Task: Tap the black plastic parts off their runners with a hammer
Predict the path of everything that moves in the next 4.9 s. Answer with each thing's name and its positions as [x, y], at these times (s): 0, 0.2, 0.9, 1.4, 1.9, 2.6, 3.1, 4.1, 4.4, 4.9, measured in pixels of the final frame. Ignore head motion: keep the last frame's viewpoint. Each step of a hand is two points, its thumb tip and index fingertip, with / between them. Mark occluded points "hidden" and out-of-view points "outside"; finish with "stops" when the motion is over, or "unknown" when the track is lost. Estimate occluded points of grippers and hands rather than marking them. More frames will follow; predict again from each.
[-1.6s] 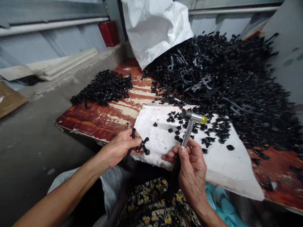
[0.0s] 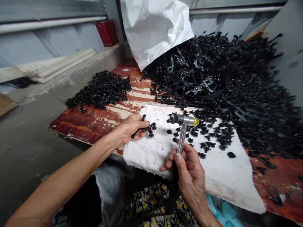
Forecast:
small mallet with yellow and black tips: [181, 145] [181, 145] [178, 145] [180, 133] [168, 131] [208, 151] [205, 152] [197, 137] [203, 135] [210, 137]
black plastic cross-shaped runner: [146, 128] [147, 128] [146, 127] [146, 127] [147, 128] [161, 136] [161, 136] [157, 135] [158, 134] [155, 134]
left hand: [150, 125]/[147, 125] [151, 125]/[147, 124] [150, 125]/[147, 123] [152, 126]/[148, 124] [151, 126]/[148, 125] [166, 131]/[156, 136] [165, 130]/[158, 137] [161, 131]/[155, 135] stops
right hand: [178, 152]/[179, 143] [178, 152]/[179, 143] [177, 152]/[174, 142] [188, 152]/[180, 126] [187, 154]/[170, 128] [210, 162]/[207, 142] [206, 163]/[203, 144] [206, 159]/[194, 133] [209, 160]/[199, 133] [208, 152]/[199, 128]

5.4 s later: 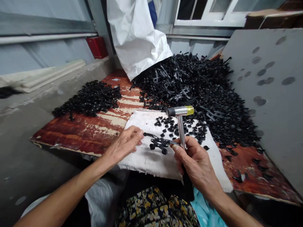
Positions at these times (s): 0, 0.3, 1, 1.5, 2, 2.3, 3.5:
small mallet with yellow and black tips: [182, 136] [169, 144] [197, 154] [197, 154] [196, 154] [196, 153] [195, 137]
black plastic cross-shaped runner: [159, 141] [156, 148] [158, 140] stops
left hand: [146, 131]/[144, 136] [156, 140]/[151, 150] [159, 137]/[155, 141] [160, 138]/[154, 142] [161, 138]/[155, 142] [159, 138]/[153, 142] [159, 137]/[153, 139]
right hand: [174, 143]/[175, 145] [165, 152]/[166, 153] [192, 158]/[191, 161] [192, 157]/[190, 160] [192, 158]/[190, 160] [192, 157]/[189, 160] [198, 155]/[189, 130]

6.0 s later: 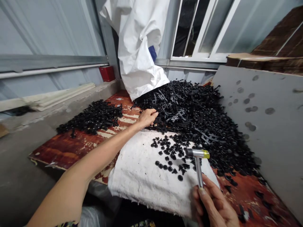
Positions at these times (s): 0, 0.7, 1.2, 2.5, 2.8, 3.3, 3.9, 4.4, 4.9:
small mallet with yellow and black tips: [200, 178] [192, 175] [191, 177] [197, 182] [198, 185] [196, 185] [195, 184] [183, 172] [174, 170]
black plastic cross-shaped runner: hidden [172, 190] [170, 203] [149, 173] stops
left hand: [158, 113]/[156, 117] outside/[169, 223] [157, 225]/[169, 200] [159, 165]/[148, 173] [158, 164]/[149, 172] [156, 163]/[149, 172] [155, 163]/[151, 173] [152, 162]/[147, 169] [155, 164]/[148, 169]
right hand: [198, 183]/[197, 174] [183, 180]/[185, 183] [178, 184]/[181, 188] [182, 185]/[182, 183] [184, 189]/[186, 189] [183, 189]/[185, 189] [182, 188]/[183, 188] [191, 197]/[183, 168] [195, 202]/[179, 173]

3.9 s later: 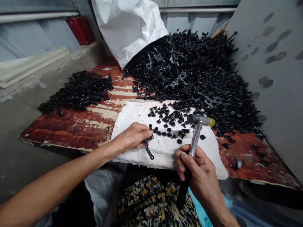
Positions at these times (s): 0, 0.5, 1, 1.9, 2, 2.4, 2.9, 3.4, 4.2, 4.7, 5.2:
small mallet with yellow and black tips: [194, 146] [182, 136] [173, 135] [179, 138] [179, 141] [167, 143] [173, 139] [184, 135] [184, 141] [195, 153] [193, 154]
black plastic cross-shaped runner: [146, 141] [146, 141] [147, 140] [160, 155] [167, 162] [158, 165] [159, 151] [158, 148] [153, 141] [152, 134] [152, 134]
left hand: [152, 132]/[148, 141] [150, 132]/[144, 138] [152, 133]/[145, 138] [161, 159]/[153, 165] [164, 167]/[157, 176] [157, 153]/[153, 162] [154, 140]/[154, 140] [151, 135]/[148, 139] [158, 132]/[153, 127] [154, 129]/[149, 122] [153, 129]/[150, 123]
right hand: [181, 150]/[181, 150] [189, 157]/[183, 132] [193, 160]/[178, 137] [175, 145]/[171, 144] [168, 147]/[167, 148] [161, 150]/[161, 155] [165, 145]/[164, 147] [170, 138]/[172, 140] [175, 143]/[174, 143] [189, 153]/[183, 150] [189, 154]/[182, 151]

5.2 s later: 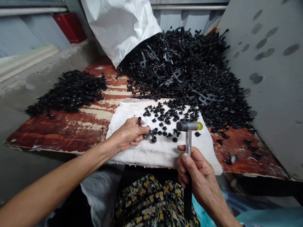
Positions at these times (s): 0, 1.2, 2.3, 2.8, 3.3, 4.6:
small mallet with yellow and black tips: [188, 151] [171, 136] hidden hidden [192, 144] [190, 138]
black plastic cross-shaped runner: [148, 133] [147, 132] [151, 146] stops
left hand: [149, 128]/[145, 123] [153, 130]/[145, 123] [157, 136]/[150, 142] [158, 137]/[153, 145] [157, 137]/[153, 145] [156, 137]/[150, 144]
right hand: [184, 152]/[178, 149] [185, 159]/[173, 133] unknown

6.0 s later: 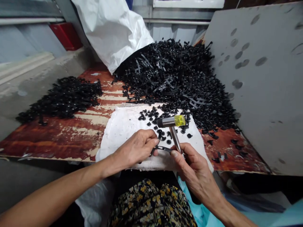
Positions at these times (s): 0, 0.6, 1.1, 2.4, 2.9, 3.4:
small mallet with yellow and black tips: [177, 144] [190, 144] [189, 144] [188, 144] [184, 136] [174, 134]
black plastic cross-shaped runner: [159, 148] [154, 137] stops
left hand: [159, 139]/[155, 147] [155, 133]/[152, 138] [155, 134]/[152, 140] [154, 134]/[150, 140] stops
right hand: [173, 150]/[171, 154] [185, 147]/[183, 154] [185, 147]/[183, 155] [185, 148]/[180, 152] [189, 150]/[180, 127] [189, 150]/[176, 128]

